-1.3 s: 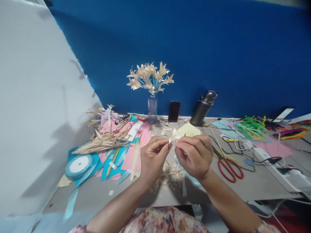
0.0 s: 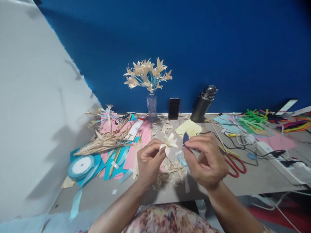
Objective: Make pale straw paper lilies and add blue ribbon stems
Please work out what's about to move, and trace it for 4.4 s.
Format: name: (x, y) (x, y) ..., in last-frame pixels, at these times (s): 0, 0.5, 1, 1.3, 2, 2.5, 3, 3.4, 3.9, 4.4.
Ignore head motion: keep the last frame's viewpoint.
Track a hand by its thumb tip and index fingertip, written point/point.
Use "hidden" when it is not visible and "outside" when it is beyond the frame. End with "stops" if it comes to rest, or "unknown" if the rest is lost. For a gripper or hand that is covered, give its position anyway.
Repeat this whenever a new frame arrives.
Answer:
pale straw lily on a thin wire stem: (169, 143) (168, 144) (170, 144) (170, 143) (170, 143) (172, 142) (175, 144) (169, 142) (156, 134) (156, 130)
left hand: (169, 149)/(168, 154) (168, 151)/(168, 155) (170, 150)/(170, 157) (170, 150)/(170, 156) (170, 151)/(170, 156) (174, 149)/(174, 157) (176, 151)/(175, 154) (170, 149)/(169, 150) (161, 141)/(157, 144) (158, 139)/(153, 139)
right hand: (184, 147)/(184, 147) (168, 152)/(172, 152) (169, 151)/(172, 148) (168, 150)/(171, 148) (169, 149)/(171, 150) (171, 148)/(173, 150) (171, 149)/(173, 149) (171, 154)/(172, 145) (162, 147)/(160, 153) (170, 146)/(168, 146)

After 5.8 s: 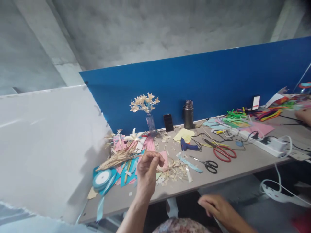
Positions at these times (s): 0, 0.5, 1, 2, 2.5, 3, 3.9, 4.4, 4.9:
pale straw lily on a thin wire stem: (133, 137) (167, 151) (171, 159) (171, 171) (173, 171) (174, 168) (174, 168) (168, 166) (161, 159)
left hand: (159, 157)/(160, 161) (181, 180)/(180, 184) (176, 178)/(177, 178) (171, 171)/(175, 177) (170, 170)/(171, 181) (171, 166)/(174, 178) (171, 168)/(174, 175) (166, 166)/(171, 173) (170, 162)/(172, 161)
right hand: (202, 203)/(209, 219) (199, 196)/(194, 190) (181, 196)/(181, 203) (175, 189)/(175, 195) stops

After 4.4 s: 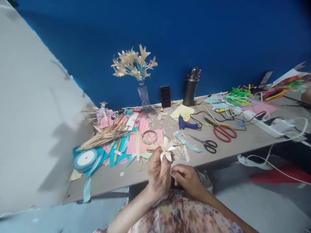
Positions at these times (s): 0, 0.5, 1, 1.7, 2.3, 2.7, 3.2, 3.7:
pale straw lily on a thin wire stem: (166, 150) (158, 141) (161, 121) (151, 103) (142, 88) (148, 87) (141, 100) (143, 105)
left hand: (165, 153)/(171, 160) (172, 148)/(172, 146) (174, 163)/(175, 163) (154, 156)/(155, 155) (158, 124)/(159, 123) (155, 128)/(154, 136) (157, 131)/(160, 135) (154, 128)/(157, 124)
right hand: (171, 172)/(171, 179) (170, 173)/(170, 179) (170, 172)/(171, 179) (208, 179)/(204, 183) (161, 136)/(163, 139) (161, 122)/(161, 125) (159, 125)/(159, 128) (159, 125)/(157, 127)

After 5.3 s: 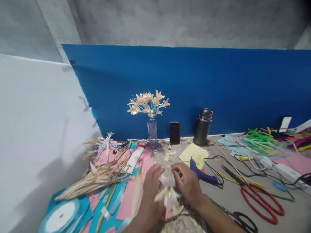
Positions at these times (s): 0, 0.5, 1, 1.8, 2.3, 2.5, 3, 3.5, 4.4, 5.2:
pale straw lily on a thin wire stem: (168, 190) (169, 147) (170, 140) (166, 133) (163, 142) (165, 127) (166, 128) (163, 131) (163, 129) (168, 135)

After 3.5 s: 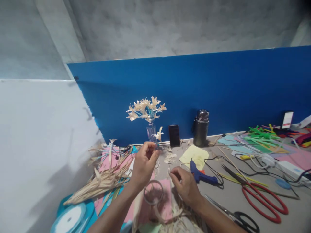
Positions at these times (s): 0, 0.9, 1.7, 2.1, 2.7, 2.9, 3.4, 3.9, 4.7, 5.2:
pale straw lily on a thin wire stem: (159, 135) (160, 133) (164, 138) (163, 135) (156, 136) (146, 141) (160, 137) (140, 129) (150, 131) (153, 133)
left hand: (158, 149)/(156, 152) (179, 214)/(173, 220) (165, 149)/(165, 151) (167, 166)/(167, 176) (165, 167)/(167, 172) (162, 167)/(164, 172) (166, 174)/(168, 175) (162, 171)/(164, 173) (163, 174)/(165, 176) (163, 175)/(166, 178)
right hand: (172, 174)/(171, 177) (173, 174)/(172, 178) (173, 174)/(172, 177) (173, 174)/(172, 177) (170, 179)/(168, 182) (169, 179)/(168, 183) (169, 181)/(166, 183) (169, 180)/(166, 183) (180, 147)/(182, 146) (181, 144)/(184, 143)

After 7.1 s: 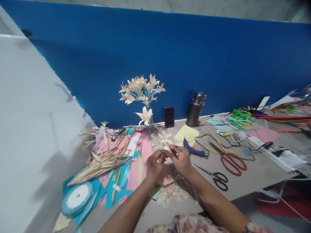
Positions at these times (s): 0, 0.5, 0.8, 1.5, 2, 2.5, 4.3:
pale straw lily on a thin wire stem: (145, 116) (150, 116) (151, 119) (140, 117) (144, 120) (144, 118) (112, 110)
small bunch of pale straw lilies: (166, 140) (165, 141) (167, 141) (174, 146) (174, 138) (175, 133) hidden
left hand: (164, 154)/(167, 159) (163, 154)/(166, 157) (164, 153)/(166, 155) (162, 152)/(165, 156) (164, 152)/(166, 153) (164, 152)/(165, 151) (146, 155)/(147, 155)
right hand: (167, 149)/(166, 151) (166, 149)/(164, 151) (165, 149)/(166, 153) (168, 149)/(168, 149) (172, 147)/(172, 151) (176, 140)/(175, 142) unknown

